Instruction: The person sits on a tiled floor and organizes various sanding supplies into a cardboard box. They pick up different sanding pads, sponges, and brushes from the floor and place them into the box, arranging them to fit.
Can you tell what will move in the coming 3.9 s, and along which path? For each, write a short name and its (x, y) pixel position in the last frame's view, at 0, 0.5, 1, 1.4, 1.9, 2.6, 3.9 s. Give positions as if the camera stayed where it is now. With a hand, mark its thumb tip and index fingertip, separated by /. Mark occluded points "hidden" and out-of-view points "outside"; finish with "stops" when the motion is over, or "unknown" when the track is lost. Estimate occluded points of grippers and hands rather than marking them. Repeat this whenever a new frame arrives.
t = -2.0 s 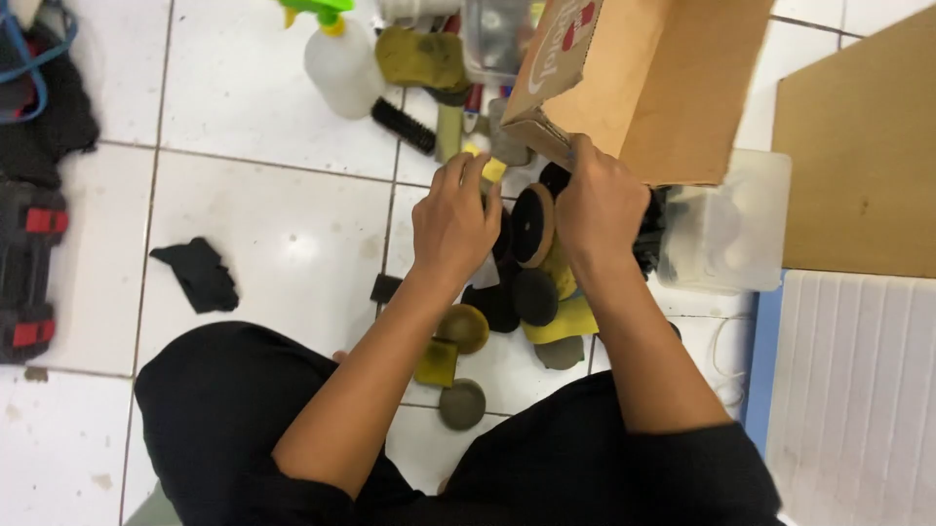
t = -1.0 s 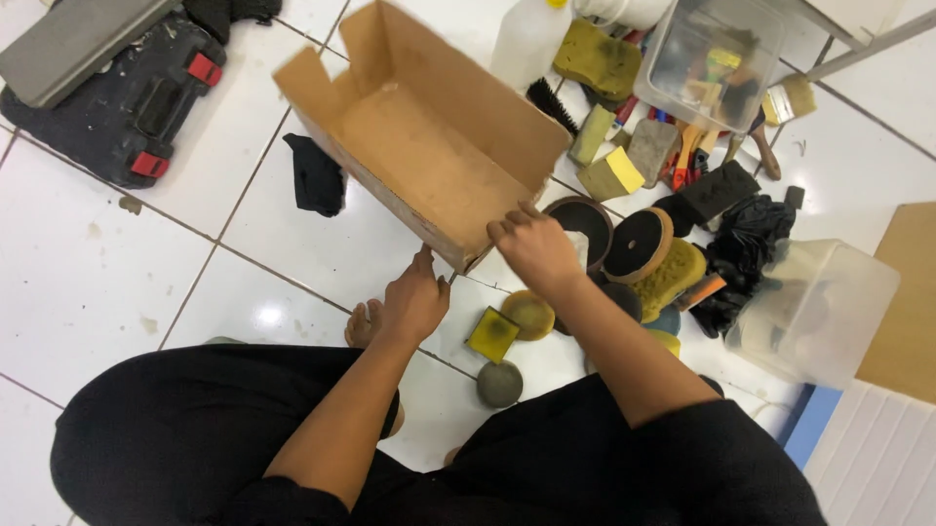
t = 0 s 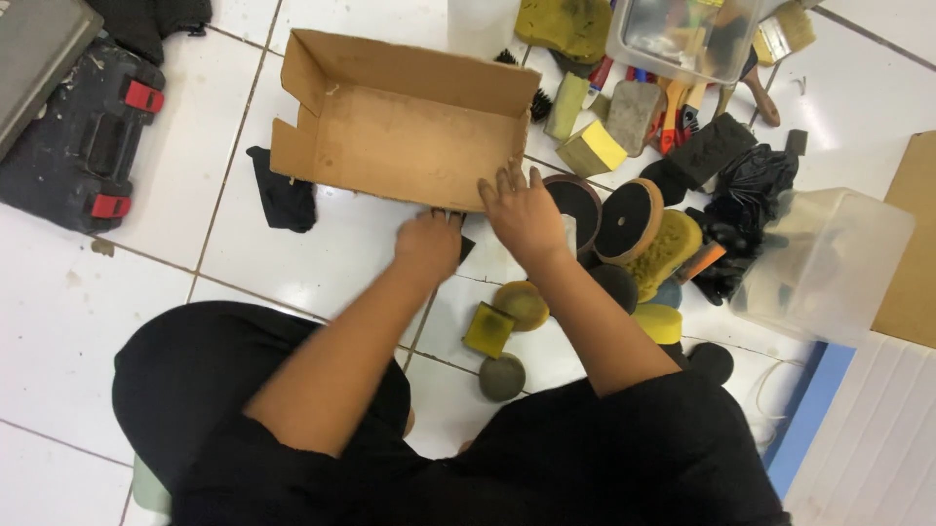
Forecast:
cardboard box: (405, 124) (401, 118) (395, 113) (398, 101) (398, 101) (398, 101) (405, 163)
yellow rectangular sponge block: (592, 149) (592, 149) (592, 149) (592, 149) (591, 130) (563, 149) (484, 240)
pale green plastic stool: (149, 487) (149, 487) (149, 487) (149, 487) (149, 487) (380, 451) (389, 420)
left hand: (449, 244)/(449, 221) (378, 200)/(393, 183) (275, 215)/(263, 216) (348, 124)/(360, 105) (197, 234)/(207, 220) (134, 267)/(141, 255) (406, 234)/(400, 238)
right hand: (511, 210)/(484, 184) (452, 207)/(463, 141) (423, 213)/(442, 137) (506, 134)/(562, 128) (574, 145)/(607, 102) (573, 143)/(592, 119) (477, 282)/(508, 288)

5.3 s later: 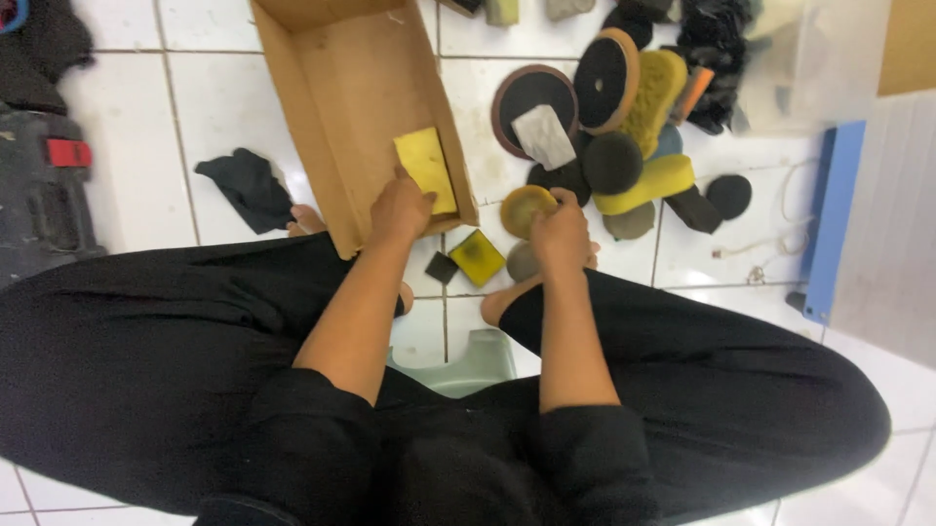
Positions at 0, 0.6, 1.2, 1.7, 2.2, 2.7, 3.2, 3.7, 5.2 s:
yellow rectangular sponge block: (426, 168) (436, 172) (429, 179) (446, 143) stops
round dirty yellow pad: (526, 210) (529, 213) (442, 155) (430, 181) (451, 188) (450, 183) hidden hidden (427, 187)
white-grey sanding piece: (544, 136) (544, 136) (544, 136) (544, 136) (544, 136) (552, 118) (435, 170) (447, 182) (441, 173)
dirty yellow square sponge: (477, 257) (477, 257) (477, 257) (477, 257) (477, 257) (477, 257) hidden hidden (498, 266)
round grey pad: (522, 263) (522, 263) (522, 263) (522, 263) (522, 263) (522, 263) (522, 263) (522, 263) (535, 227)
left hand: (433, 193)/(397, 170) (438, 201)/(408, 170) (401, 167)/(400, 168) (423, 171)/(407, 167) (443, 176)/(422, 171) (433, 156)/(421, 161) (417, 185)/(422, 174) (434, 153)/(425, 161) (473, 284)/(494, 245)
right hand: (541, 214)/(556, 194) (526, 220)/(553, 207) (434, 153)/(453, 132) (455, 214)/(464, 149) (538, 165)/(538, 147) (547, 150)/(577, 123) (423, 200)/(458, 151) (434, 204)/(473, 159) (520, 251)/(554, 221)

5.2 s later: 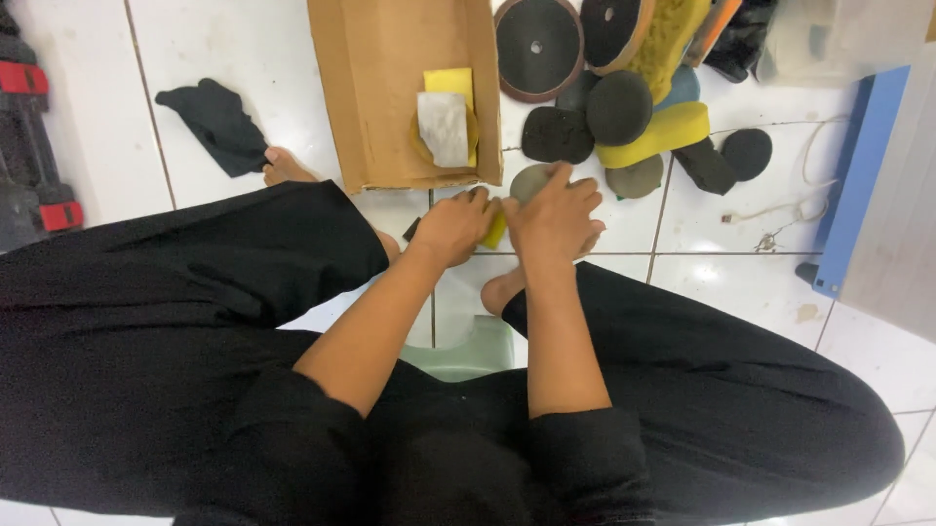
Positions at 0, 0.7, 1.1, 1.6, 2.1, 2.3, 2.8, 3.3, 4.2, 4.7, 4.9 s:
dirty yellow square sponge: (493, 226) (391, 114) (377, 62) (369, 70) stops
round grey pad: (532, 184) (404, 57) (380, 13) outside stops
large tan polishing disc: (616, 26) (616, 26) (616, 26) (616, 26) outside (561, 0) (505, 50) (493, 64) (498, 77) (502, 71) (445, 58)
dirty mustard peanut-shaped sponge: (668, 41) (668, 41) (668, 41) (668, 41) (641, 27) (603, 31) (533, 97) stops
thick round black pad: (619, 108) (619, 108) (619, 108) (605, 102) (598, 117) (588, 114) (543, 143) (543, 143) hidden hidden hidden
small round black pad: (746, 153) (746, 153) (746, 153) (746, 153) (746, 153) (746, 153) (746, 153) (689, 109) hidden hidden hidden
black rectangular sponge: (705, 165) (705, 165) (705, 165) (705, 165) (705, 165) (705, 165) (651, 171) (603, 176) (617, 166) stops
round blue pad: (682, 86) (682, 86) (682, 86) (682, 86) (660, 86) (660, 72) (616, 91) (616, 91) (592, 87) (610, 92) (616, 93)
small orange and brown pad: (717, 29) (717, 29) (717, 29) (717, 29) (687, 23) (657, 9) (675, 31) stops
left hand: (466, 245)/(490, 204) (389, 147)/(358, 77) (370, 114)/(345, 53) (544, 103)/(551, 58) (680, 29)/outside (633, 29)/outside (547, 45)/(519, 26) (535, 76)/(504, 29) (494, 103)/(476, 72) (496, 76)/(479, 61) (410, 33)/(404, 12)
right hand: (515, 210)/(553, 177) (379, 75)/(423, 22) (367, 71)/(398, 42) (575, 78)/(644, 54) (652, 57)/(706, 18) (621, 50)/outside (664, 61)/(673, 63) (629, 118)/(657, 111) (608, 83)/(634, 66) (601, 44)/(599, 36) (536, 36)/(536, 4)

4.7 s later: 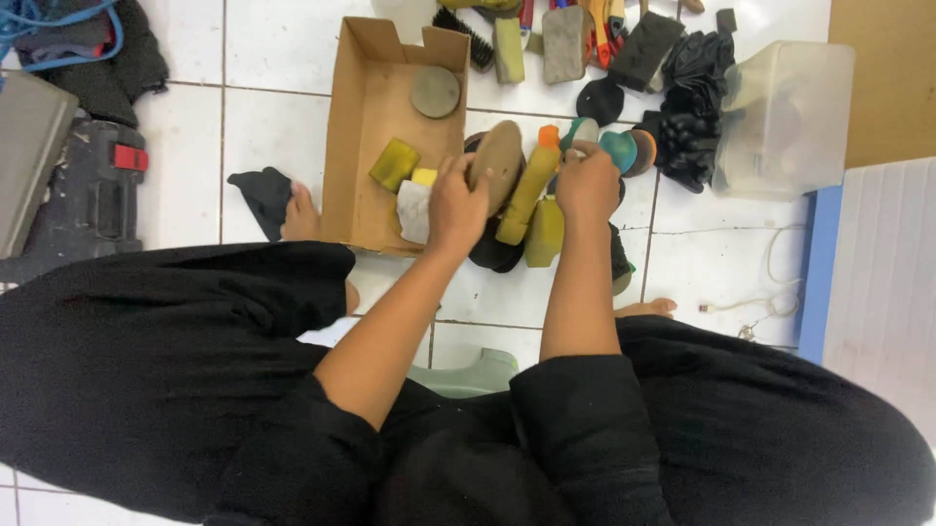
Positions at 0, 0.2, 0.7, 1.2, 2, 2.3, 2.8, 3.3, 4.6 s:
dirty yellow square sponge: (393, 164) (393, 164) (393, 164) (393, 164) (393, 164) (393, 164) (393, 164) (393, 164) (370, 169)
round grey pad: (434, 91) (434, 91) (434, 91) (434, 91) (434, 91) (434, 91) (430, 102) (474, 74) hidden
large tan polishing disc: (496, 167) (452, 155) (418, 153) (424, 171) (401, 96) (493, 65) (457, 89) (548, 80) hidden
large maroon polishing disc: (474, 146) (476, 145) (479, 143) (502, 127) (412, 91) (485, 13) (484, 39) (597, 56) (434, 8)
left hand: (487, 168)/(476, 158) (424, 135)/(422, 121) (378, 133)/(391, 139) (399, 135)/(380, 145) (376, 125)/(378, 135) (421, 98)/(422, 97) (433, 118)/(408, 107) (473, 105)/(453, 73) (402, 188)/(397, 157)
right hand: (575, 152)/(574, 147) (525, 144)/(525, 122) (483, 191)/(502, 126) (533, 144)/(562, 149) (402, 88)/(476, 106) (491, 67)/(552, 53) (483, 74)/(533, 86) (590, 79)/(604, 120) (463, 49)/(535, 31)

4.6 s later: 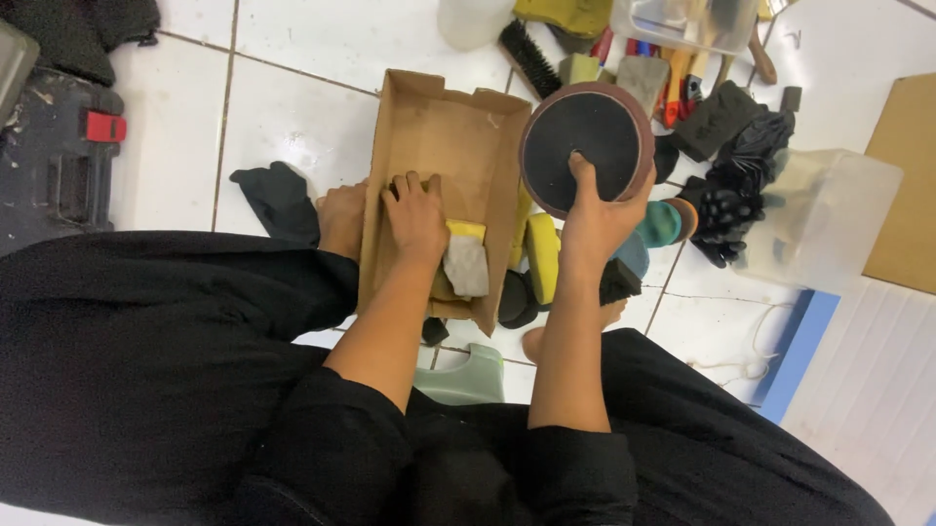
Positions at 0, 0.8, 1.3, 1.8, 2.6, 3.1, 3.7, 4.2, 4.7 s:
dirty yellow square sponge: (402, 190) (602, 197) (594, 201) (586, 205) stops
large maroon polishing disc: (586, 150) (696, 201) (706, 147) (474, 177) (479, 168) (455, 188) (463, 173) (443, 144) (481, 144)
left hand: (434, 219)/(433, 182) (574, 217)/(607, 170) (573, 195)/(561, 188) (418, 139)/(417, 153) (422, 129)/(407, 149) (421, 169)/(397, 183) (455, 203)/(474, 179) (422, 163)/(390, 148) (453, 160)/(428, 126)
right hand: (568, 143)/(646, 136) (666, 199)/(711, 217) (663, 147)/(723, 139) (467, 172)/(492, 167) (495, 189)/(515, 199) (467, 189)/(493, 199) (468, 215)/(484, 202) (454, 191)/(471, 178) (520, 193)/(502, 191)

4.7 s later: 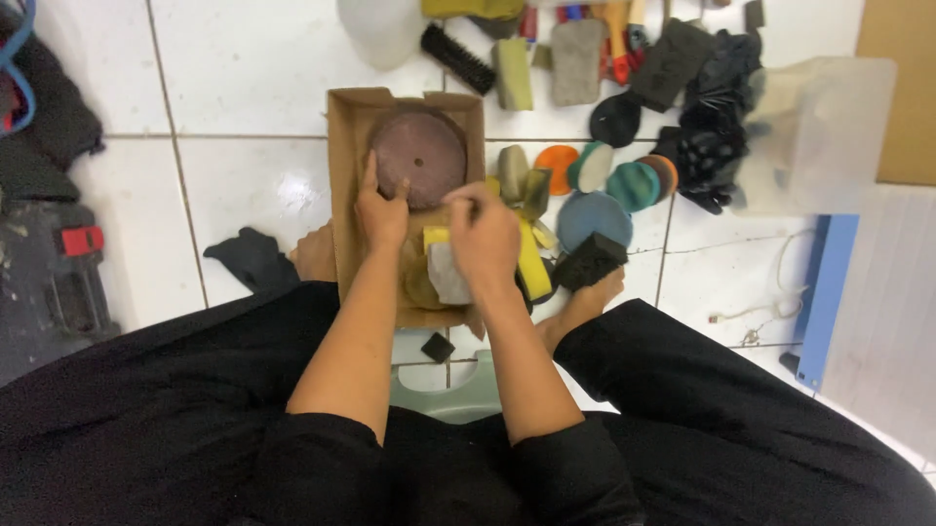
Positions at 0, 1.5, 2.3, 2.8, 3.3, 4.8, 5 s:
cardboard box: (407, 207) (439, 219) (434, 209) (431, 210) (434, 210) (444, 201) (444, 201)
large maroon polishing disc: (417, 159) (454, 157) stops
dirty mustard peanut-shaped sponge: hidden (424, 163) (411, 144) stops
bright yellow peanut-shaped sponge: (529, 260) (529, 260) (529, 260) (541, 224) (555, 205) (455, 164) (460, 143)
left hand: (404, 178)/(371, 150) (386, 180)/(398, 182) (383, 186)/(394, 192) (393, 206)/(417, 217) (400, 204)/(419, 213) (430, 194)/(413, 196) (445, 189)/(432, 183)
right hand: (463, 201)/(445, 203) (402, 169)/(449, 140) (386, 144)/(441, 126) (546, 220)/(568, 210) (553, 213)/(592, 188) (452, 161)/(496, 149) (454, 174)/(494, 150)

